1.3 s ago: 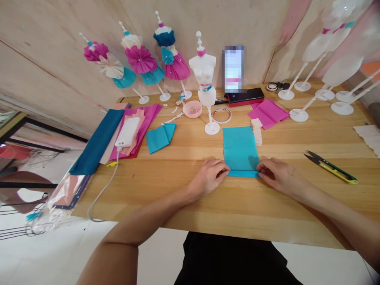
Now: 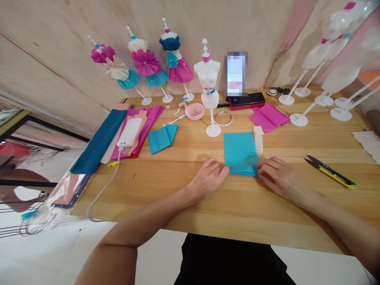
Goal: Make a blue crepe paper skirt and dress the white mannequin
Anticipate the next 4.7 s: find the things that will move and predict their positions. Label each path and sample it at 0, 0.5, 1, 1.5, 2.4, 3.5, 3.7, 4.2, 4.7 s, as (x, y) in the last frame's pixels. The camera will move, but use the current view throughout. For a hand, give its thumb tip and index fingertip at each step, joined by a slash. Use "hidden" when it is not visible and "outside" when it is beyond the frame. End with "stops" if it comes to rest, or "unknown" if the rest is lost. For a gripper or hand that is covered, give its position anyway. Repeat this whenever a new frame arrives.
left hand: (222, 172)/(227, 173) (223, 173)/(227, 172) (233, 180)/(232, 170) (234, 177)/(231, 173) (234, 175)/(230, 174) (233, 173)/(229, 169) (233, 174)/(230, 170) (232, 174)/(229, 173) (227, 173)/(227, 176)

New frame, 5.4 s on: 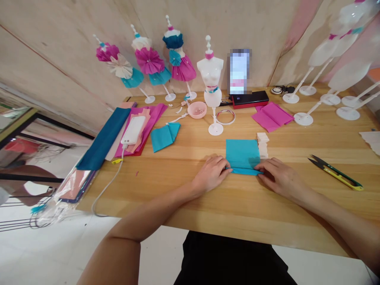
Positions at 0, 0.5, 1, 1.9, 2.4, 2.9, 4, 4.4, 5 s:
blue crepe paper sheet: (243, 157) (244, 158) (244, 158) (240, 158) (241, 158) (242, 159) (236, 158) stops
right hand: (261, 174)/(256, 170) (261, 172)/(261, 174) (261, 173)/(261, 170) (260, 172)/(259, 174) (260, 170)/(257, 166) (258, 170)/(255, 165) (254, 169)/(251, 162) (254, 170)/(249, 164) (254, 171)/(249, 165)

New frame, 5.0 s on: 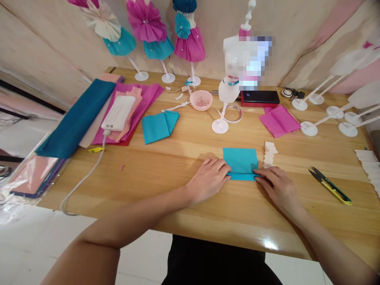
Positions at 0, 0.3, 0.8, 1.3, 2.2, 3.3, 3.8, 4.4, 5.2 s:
blue crepe paper sheet: (240, 164) (242, 164) (243, 164) (242, 165) (242, 168) (242, 169) (243, 170) stops
right hand: (258, 179)/(254, 172) (259, 178)/(257, 174) (260, 178)/(258, 176) (258, 180)/(254, 175) (258, 178)/(262, 180) (258, 179)/(257, 178) (259, 183)/(259, 184) (260, 179)/(259, 176) (257, 180)/(256, 174)

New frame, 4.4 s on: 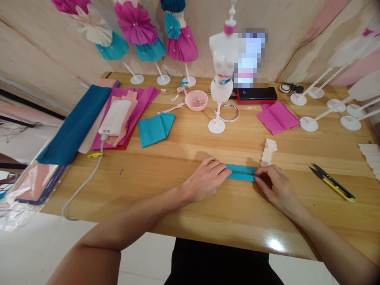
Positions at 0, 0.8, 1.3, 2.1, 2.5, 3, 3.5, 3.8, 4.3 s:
left hand: (221, 175)/(229, 173) (224, 173)/(226, 172) (221, 174)/(223, 175) (222, 175)/(227, 175) (231, 184)/(234, 176) (231, 182)/(232, 176) (236, 190)/(239, 179) (238, 192)/(232, 166) (226, 166)/(220, 157)
right hand: (258, 179)/(257, 176) (255, 180)/(254, 174) (256, 180)/(254, 176) (257, 181)/(255, 180) (254, 185)/(253, 183) (255, 185)/(253, 183) (252, 188)/(249, 188) (256, 184)/(255, 182) (257, 183)/(256, 182)

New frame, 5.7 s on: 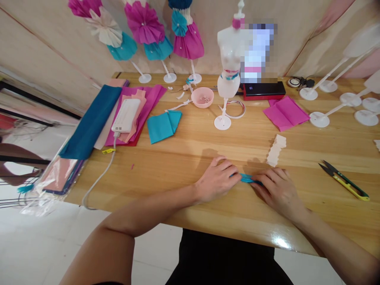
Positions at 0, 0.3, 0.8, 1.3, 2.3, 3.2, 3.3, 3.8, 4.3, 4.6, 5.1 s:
blue crepe paper sheet: (245, 179) (243, 179) (243, 178) (242, 179) (243, 180) (237, 180) (238, 180) (249, 182) (243, 181) (241, 179) (258, 151)
left hand: (235, 178)/(239, 178) (239, 178)/(234, 176) (234, 176)/(229, 174) (236, 183)/(245, 181) (217, 187)/(230, 181) (212, 186)/(224, 179) (223, 189)/(235, 179) (241, 213)/(247, 179) (233, 201)/(234, 178) (248, 196)/(244, 168) (263, 158)/(261, 157)
right hand: (255, 185)/(254, 180) (255, 183)/(257, 182) (258, 179)/(262, 181) (258, 188)/(247, 182) (264, 196)/(255, 178) (248, 211)/(251, 183) (248, 211)/(251, 183) (250, 212)/(252, 184) (257, 182)/(258, 178) (258, 187)/(257, 185) (266, 154)/(265, 152)

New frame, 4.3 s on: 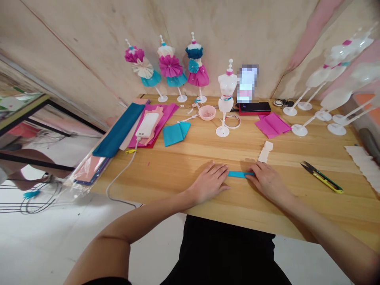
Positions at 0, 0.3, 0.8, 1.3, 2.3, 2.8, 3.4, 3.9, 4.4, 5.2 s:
blue crepe paper sheet: (237, 174) (236, 171) (247, 147) (240, 154) (232, 138) (229, 120) (231, 122) (232, 113) (230, 109) (230, 107)
left hand: (230, 189)/(231, 172) (240, 181)/(238, 163) (250, 152)/(250, 153) (245, 147)/(250, 151) (238, 128)/(240, 132) (231, 107)/(232, 109) (232, 108)/(232, 114) (225, 101)/(226, 101) (218, 94)/(222, 95) (215, 91)/(220, 93)
right hand: (249, 174)/(250, 173) (249, 176)/(249, 176) (252, 148)/(252, 148) (249, 143)/(248, 148) (240, 123)/(238, 125) (236, 100)/(232, 100) (237, 105)/(234, 104) (239, 96)/(237, 94) (247, 94)/(243, 92) (246, 91)/(243, 90)

